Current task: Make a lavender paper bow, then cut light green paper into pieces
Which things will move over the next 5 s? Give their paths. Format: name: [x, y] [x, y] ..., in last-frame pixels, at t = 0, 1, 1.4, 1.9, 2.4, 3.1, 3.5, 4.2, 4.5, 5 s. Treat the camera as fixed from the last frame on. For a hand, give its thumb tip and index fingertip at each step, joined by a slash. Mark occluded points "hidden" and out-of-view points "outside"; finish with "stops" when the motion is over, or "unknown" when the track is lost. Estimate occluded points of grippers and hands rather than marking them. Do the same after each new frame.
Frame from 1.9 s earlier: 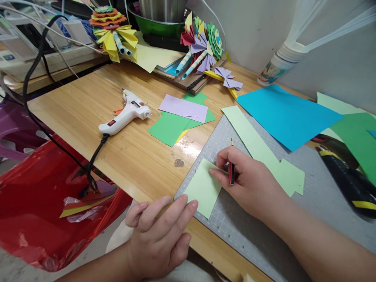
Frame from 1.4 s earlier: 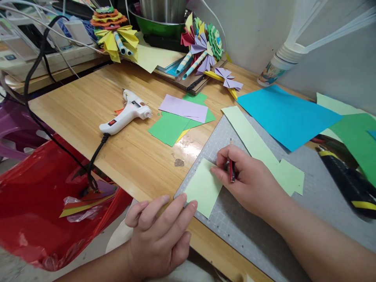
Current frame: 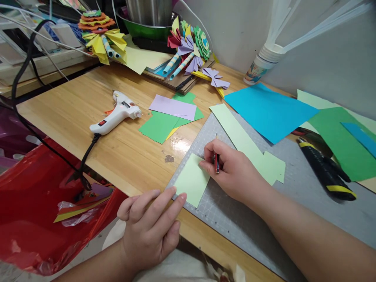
small light green paper rectangle: [192, 179] [194, 180] [194, 180] [194, 180] [194, 177] [211, 214] [210, 205] [169, 112] [165, 114] [165, 114]
red and black pencil: [217, 159] [222, 154] [225, 151] [222, 157] [228, 156] [252, 160] [266, 158] [363, 215] [335, 202] [291, 199]
left hand: [174, 216]/[186, 198] [174, 216]/[185, 198] [174, 214]/[185, 197] [173, 215]/[185, 198] [170, 217]/[182, 198] [190, 209]/[193, 176] [192, 199]/[192, 176] [164, 105]/[161, 106] [230, 122]/[232, 119] [256, 136]/[247, 130]
right hand: [204, 164]/[210, 164] [209, 161]/[212, 158] [206, 159]/[214, 155] [206, 163]/[212, 162] [207, 158]/[218, 158] [227, 168]/[244, 165] [234, 165]/[251, 161] [324, 197]/[320, 202] [312, 191]/[308, 186] [282, 199]/[271, 185]

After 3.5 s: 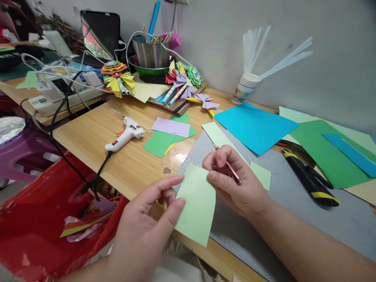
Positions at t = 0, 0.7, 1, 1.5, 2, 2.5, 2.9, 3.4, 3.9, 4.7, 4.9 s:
small light green paper rectangle: [196, 204] [167, 132] [165, 134] stops
long light green paper strip: [223, 143] [223, 143] [223, 143] [227, 158] [240, 155] [220, 215] [219, 215] [207, 210] stops
red and black pencil: [230, 167] [321, 213] [309, 205] [275, 205] [309, 215] [271, 219] [232, 199] [212, 189] [214, 194] stops
left hand: [181, 199]/[182, 182] [164, 127]/[161, 127] [217, 138]/[219, 136] [242, 149]/[235, 143] [280, 133]/[250, 133] [206, 196]/[196, 190] [176, 200]/[177, 192] [163, 215]/[173, 202] [163, 223]/[172, 202] [164, 222]/[171, 198] [166, 220]/[172, 199]
right hand: [208, 172]/[222, 169] [290, 198]/[290, 204] [289, 196]/[285, 192] [266, 204]/[256, 192] [285, 212]/[279, 201] [244, 219]/[263, 222] [221, 204]/[227, 204] [205, 192]/[207, 193] [204, 195]/[208, 199] stops

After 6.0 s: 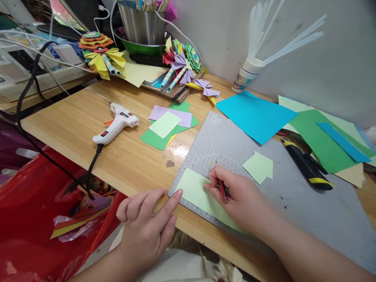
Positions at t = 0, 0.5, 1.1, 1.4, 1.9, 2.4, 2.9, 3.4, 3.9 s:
long light green paper strip: [214, 203] [213, 202] [213, 203] [214, 204] [220, 206] [224, 207] [222, 207] [225, 207] [220, 206]
red and black pencil: [222, 188] [222, 188] [221, 187] [221, 188] [227, 184] [230, 186] [229, 186] [230, 186] [256, 206]
left hand: [170, 213]/[179, 194] [172, 213]/[180, 195] [182, 216]/[185, 198] [194, 218]/[180, 206] [195, 215]/[182, 200] [188, 205]/[181, 200] [190, 219]/[196, 191] [193, 240]/[199, 200] [177, 207]/[197, 199]
right hand: [211, 187]/[216, 191] [210, 186]/[217, 190] [213, 189]/[214, 191] [214, 189]/[214, 190] [215, 185]/[223, 190] [216, 190]/[224, 192] [217, 190]/[223, 193] [216, 190]/[224, 193] [232, 195]/[219, 201]

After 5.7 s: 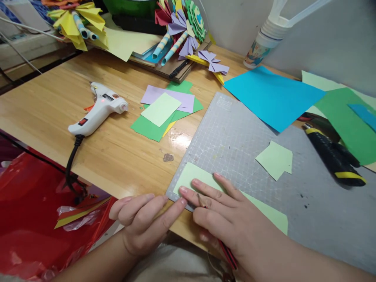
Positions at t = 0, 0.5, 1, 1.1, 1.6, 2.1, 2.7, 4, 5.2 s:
long light green paper strip: [230, 203] [230, 203] [229, 202] [223, 201] [229, 222] [240, 230] [240, 222] [225, 174] [209, 159]
red and black pencil: [220, 242] [222, 243] [225, 245] [246, 234] [257, 190] [261, 188] [294, 168] [283, 157] [251, 139]
right hand: [202, 232]/[194, 226] [201, 233]/[192, 225] [207, 232]/[196, 230] [217, 217]/[211, 213] [227, 193]/[243, 196] [238, 193]/[253, 195] [265, 176]/[279, 172] [247, 157]/[272, 153] [222, 140]/[241, 134]

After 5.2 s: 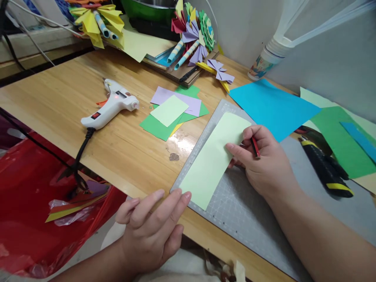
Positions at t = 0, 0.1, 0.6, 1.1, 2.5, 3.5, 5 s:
red and black pencil: [254, 145] [252, 143] [243, 142] [241, 141] [239, 141] [219, 166] [237, 160]
left hand: [177, 220]/[188, 196] [178, 220]/[190, 196] [179, 221]/[191, 198] [179, 219]/[190, 198] [193, 209]/[199, 193] [190, 207]/[195, 194] [190, 211]/[195, 194]
right hand: [227, 144]/[245, 140] [225, 144]/[242, 139] [221, 148]/[235, 140] [221, 147]/[234, 139] [220, 145]/[231, 138] [202, 167]/[215, 170] [218, 158]/[220, 159]

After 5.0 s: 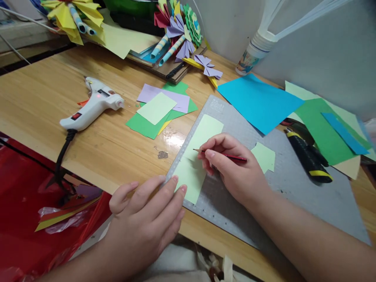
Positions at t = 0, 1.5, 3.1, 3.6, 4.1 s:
red and black pencil: [222, 155] [227, 223] hidden hidden [259, 235]
left hand: [180, 208]/[185, 191] [168, 204]/[188, 199] [167, 204]/[187, 200] [167, 207]/[187, 202] [172, 211]/[188, 200]
right hand: [205, 154]/[207, 155] [208, 217]/[210, 226] unknown

